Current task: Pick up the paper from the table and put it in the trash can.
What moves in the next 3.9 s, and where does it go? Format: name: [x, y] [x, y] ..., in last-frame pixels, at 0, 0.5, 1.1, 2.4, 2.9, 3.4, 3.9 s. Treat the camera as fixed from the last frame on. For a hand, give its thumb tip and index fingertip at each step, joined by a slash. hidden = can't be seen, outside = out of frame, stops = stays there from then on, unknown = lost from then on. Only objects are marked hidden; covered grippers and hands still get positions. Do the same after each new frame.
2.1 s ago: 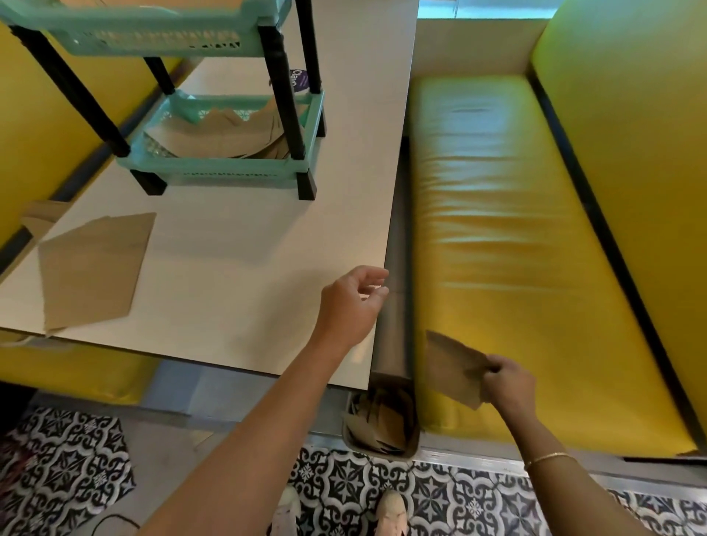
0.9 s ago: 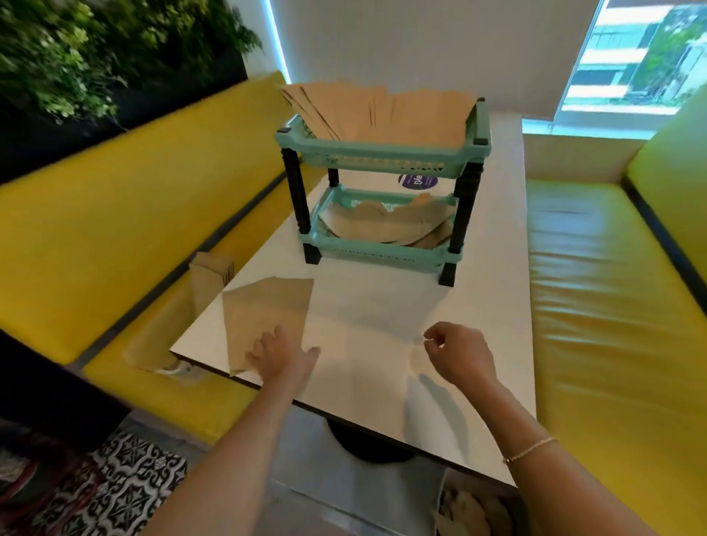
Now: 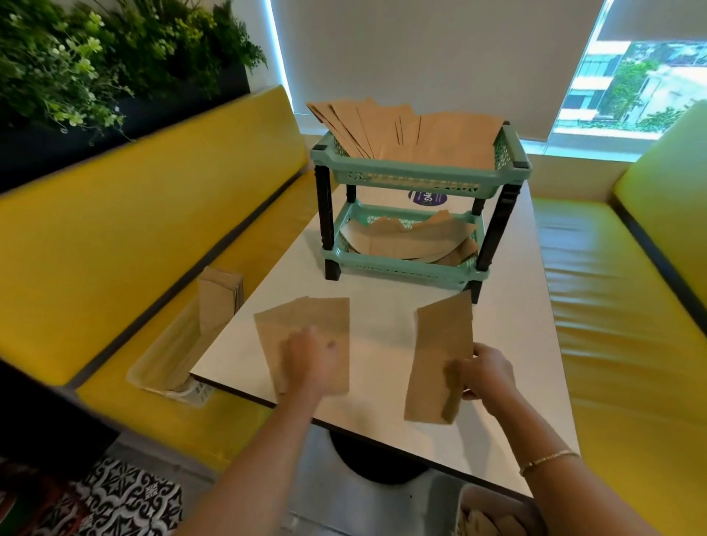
brown paper bag: [440, 357] [503, 386] [666, 507] hidden hidden hidden hidden
brown paper bag: [328, 335] [354, 345] [591, 374] [628, 513] hidden hidden hidden
brown paper bag: [274, 340] [274, 340] [274, 340] [274, 340] [274, 340] [299, 339] [332, 331]
left hand: [335, 339]/[315, 332] [354, 355]/[343, 346] [561, 373]/[560, 365] [583, 396]/[571, 379] [438, 375]/[418, 358] [353, 364]/[334, 370] [365, 371]/[365, 372]
right hand: [457, 362]/[456, 351] [531, 398]/[524, 372] [705, 501]/[679, 475] [649, 502]/[633, 493] [570, 498]/[565, 486] [584, 398]/[570, 387] [535, 387]/[532, 378]

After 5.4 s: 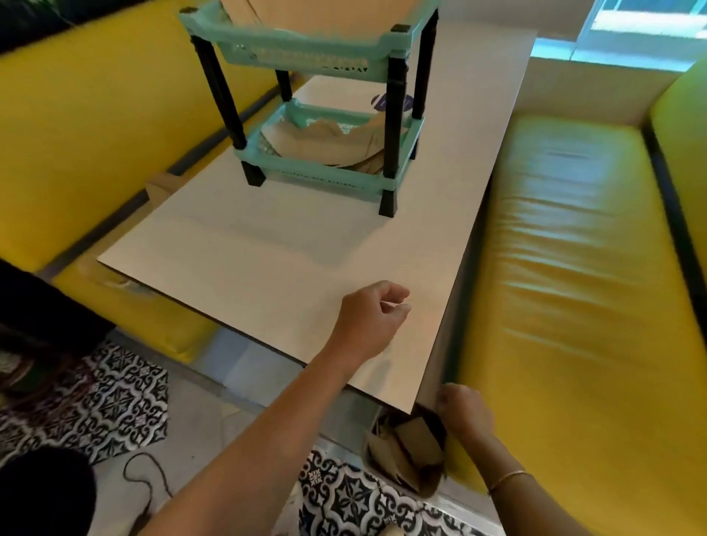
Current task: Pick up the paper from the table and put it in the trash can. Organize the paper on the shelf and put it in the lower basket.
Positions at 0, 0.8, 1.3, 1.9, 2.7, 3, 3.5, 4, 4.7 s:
stack of brown paper bags: [320, 15] [320, 15] [320, 15] [320, 15] outside outside outside outside outside
brown paper bag: hidden hidden hidden hidden [347, 7] [347, 7] [350, 12] outside outside
left hand: [407, 299]/[407, 287] [306, 131]/[316, 125] outside outside outside outside outside outside outside
right hand: [445, 399]/[438, 400] [378, 129]/[382, 127] outside [335, 48]/[354, 11] outside outside [389, 7]/outside outside outside

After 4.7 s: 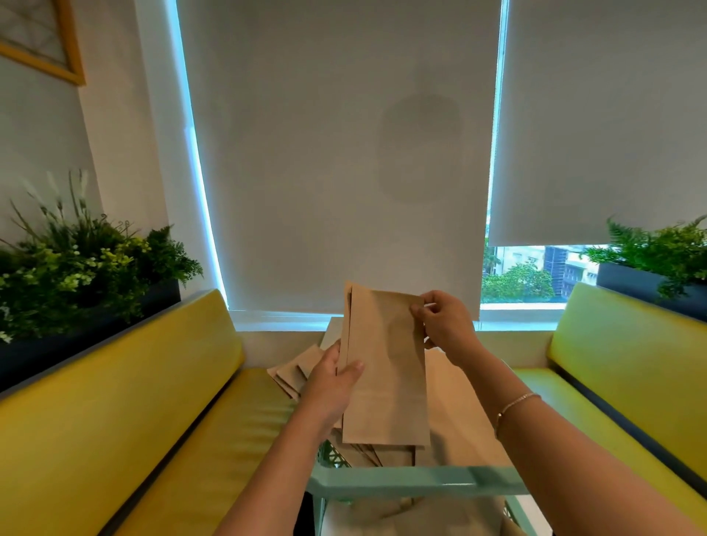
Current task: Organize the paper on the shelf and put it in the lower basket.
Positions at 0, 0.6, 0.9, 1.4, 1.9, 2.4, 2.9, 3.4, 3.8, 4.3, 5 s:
stack of brown paper bags: [378, 365] [372, 352] [371, 353] [367, 351] [361, 350] [380, 359] [350, 357] [354, 359] [355, 358] [376, 356] [358, 304]
brown paper bag: hidden [451, 411] [452, 407] [465, 372] [456, 328] [407, 350] hidden hidden hidden hidden hidden
brown paper bag: hidden hidden hidden hidden hidden hidden [454, 407] [443, 398] [443, 302] [382, 354] hidden
left hand: [361, 358]/[354, 341] [349, 349]/[352, 351] [347, 347]/[349, 350] [351, 345]/[334, 346] [345, 339]/[320, 334] [354, 342]/[357, 333] [329, 347]/[325, 344] [331, 350]/[328, 347] [333, 346]/[330, 338] [350, 311]/[362, 319] [380, 330]/[361, 319]
right hand: [414, 305]/[414, 307] [461, 387]/[469, 360] [476, 355]/[464, 349] [488, 301]/[480, 293] [486, 263]/[482, 265] [433, 278]/[423, 276] [435, 362]/[458, 361] [465, 376]/[472, 368] [478, 268]/[470, 266] [410, 311]/[407, 317] [409, 317]/[384, 326]

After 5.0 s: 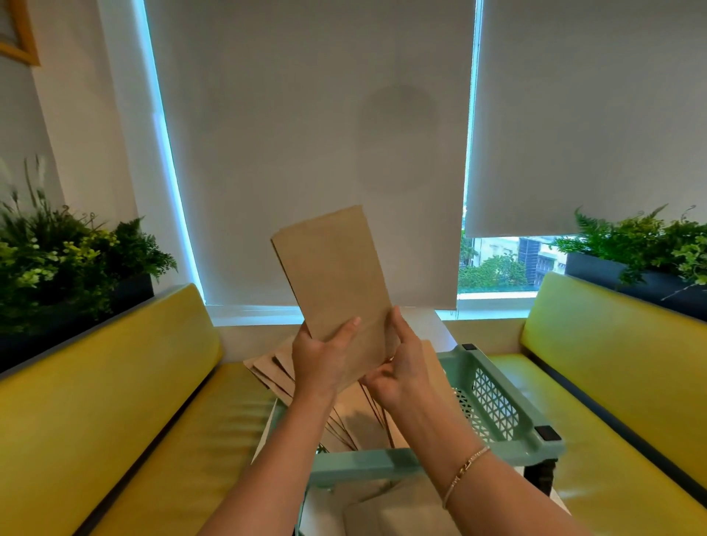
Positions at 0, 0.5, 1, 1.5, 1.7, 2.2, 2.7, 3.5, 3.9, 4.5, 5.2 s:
stack of brown paper bags: [335, 293] [325, 316] [324, 339] [333, 339] [339, 342] [329, 346] [326, 347] [323, 346] [342, 348] [342, 351] [328, 350]
brown paper bag: hidden [423, 405] [405, 388] [400, 309] [359, 338] hidden hidden hidden hidden hidden hidden
brown paper bag: hidden hidden hidden hidden hidden [414, 396] [404, 390] [426, 312] [369, 343] [349, 348] hidden
left hand: [356, 317]/[337, 307] [321, 325]/[313, 315] [310, 348]/[308, 334] [319, 341]/[315, 333] [317, 333]/[322, 322] [309, 345]/[307, 338] [306, 347]/[303, 344] [302, 345]/[301, 340] [316, 328]/[322, 328] [329, 329]/[325, 330] [314, 333]/[303, 328]
right hand: [384, 304]/[360, 314] [383, 340]/[392, 338] [411, 403]/[427, 390] [416, 287]/[417, 294] [382, 311]/[384, 319] [387, 360]/[421, 357] [394, 386]/[428, 367] [448, 297]/[453, 295] [388, 320]/[385, 322] [373, 313]/[369, 319] [422, 347]/[420, 347]

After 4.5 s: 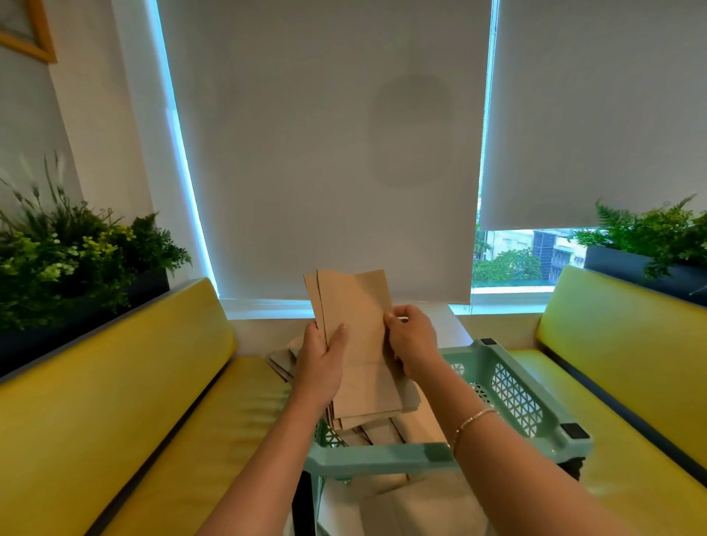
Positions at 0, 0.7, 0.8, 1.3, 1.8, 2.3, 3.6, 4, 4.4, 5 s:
stack of brown paper bags: [358, 346] [343, 345] [343, 344] [359, 341] [351, 341] [338, 333] [349, 328] [323, 320] [330, 320] [374, 315]
brown paper bag: hidden [429, 366] [439, 322] [388, 330] [366, 336] hidden hidden hidden hidden hidden
brown paper bag: hidden hidden [405, 421] [405, 421] [405, 421] [400, 420] [352, 329] hidden hidden hidden
brown paper bag: hidden hidden hidden hidden hidden hidden [393, 414] [379, 407] [406, 294] [392, 310]
left hand: [345, 323]/[340, 324] [329, 328]/[318, 322] [330, 328]/[319, 323] [331, 319]/[333, 318] [340, 326]/[330, 318] [315, 322]/[308, 330] [343, 308]/[332, 299] [311, 313]/[305, 304] [317, 316]/[305, 301] [369, 306]/[332, 290]
right hand: [388, 308]/[384, 313] [438, 343]/[436, 342] [447, 307]/[449, 303] [404, 324]/[406, 320] [376, 321]/[378, 332] [392, 402]/[412, 388] [370, 313]/[375, 296] [388, 407]/[400, 387] [445, 315]/[446, 308] [386, 337]/[404, 324]

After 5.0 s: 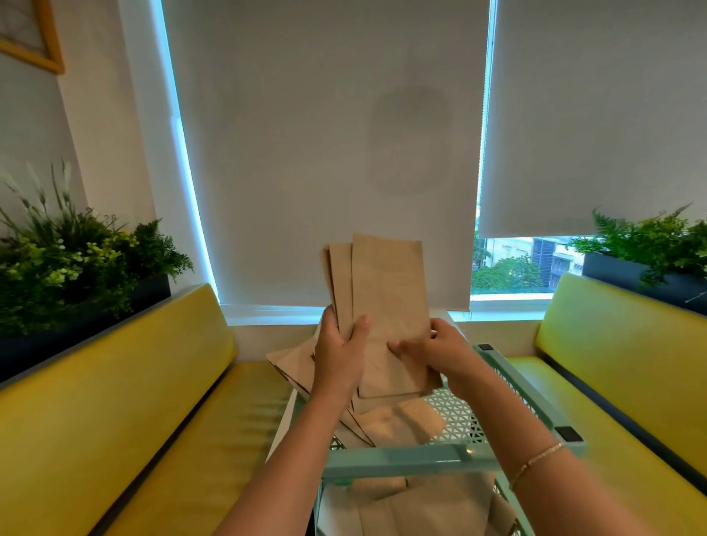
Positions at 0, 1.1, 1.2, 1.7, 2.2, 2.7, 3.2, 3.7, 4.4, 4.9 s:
stack of brown paper bags: [373, 320] [486, 323] [475, 325] [421, 349] [444, 357] [483, 329] [452, 323] [458, 322] [452, 336] [457, 330]
brown paper bag: [387, 418] [392, 332] [396, 342] [425, 370] hidden hidden hidden hidden hidden hidden
brown paper bag: hidden [355, 375] [355, 375] [355, 375] [359, 402] [367, 250] [442, 306] hidden hidden hidden
brown paper bag: hidden hidden hidden hidden hidden [345, 389] [345, 389] [348, 398] [362, 278] [446, 311]
left hand: [369, 311]/[333, 296] [360, 279]/[360, 277] [361, 276]/[360, 274] [390, 300]/[376, 294] [340, 390]/[305, 346] [332, 266]/[324, 266] [398, 328]/[384, 330] [325, 342]/[290, 336] [362, 309]/[355, 303] [438, 356]/[403, 359]
right hand: [385, 342]/[402, 330] [497, 336]/[498, 316] [484, 336]/[484, 318] [420, 345]/[430, 338] [447, 356]/[452, 346] [492, 321]/[497, 319] [457, 299]/[457, 307] [451, 320]/[473, 308] [462, 331]/[470, 326] [475, 322]/[471, 316]

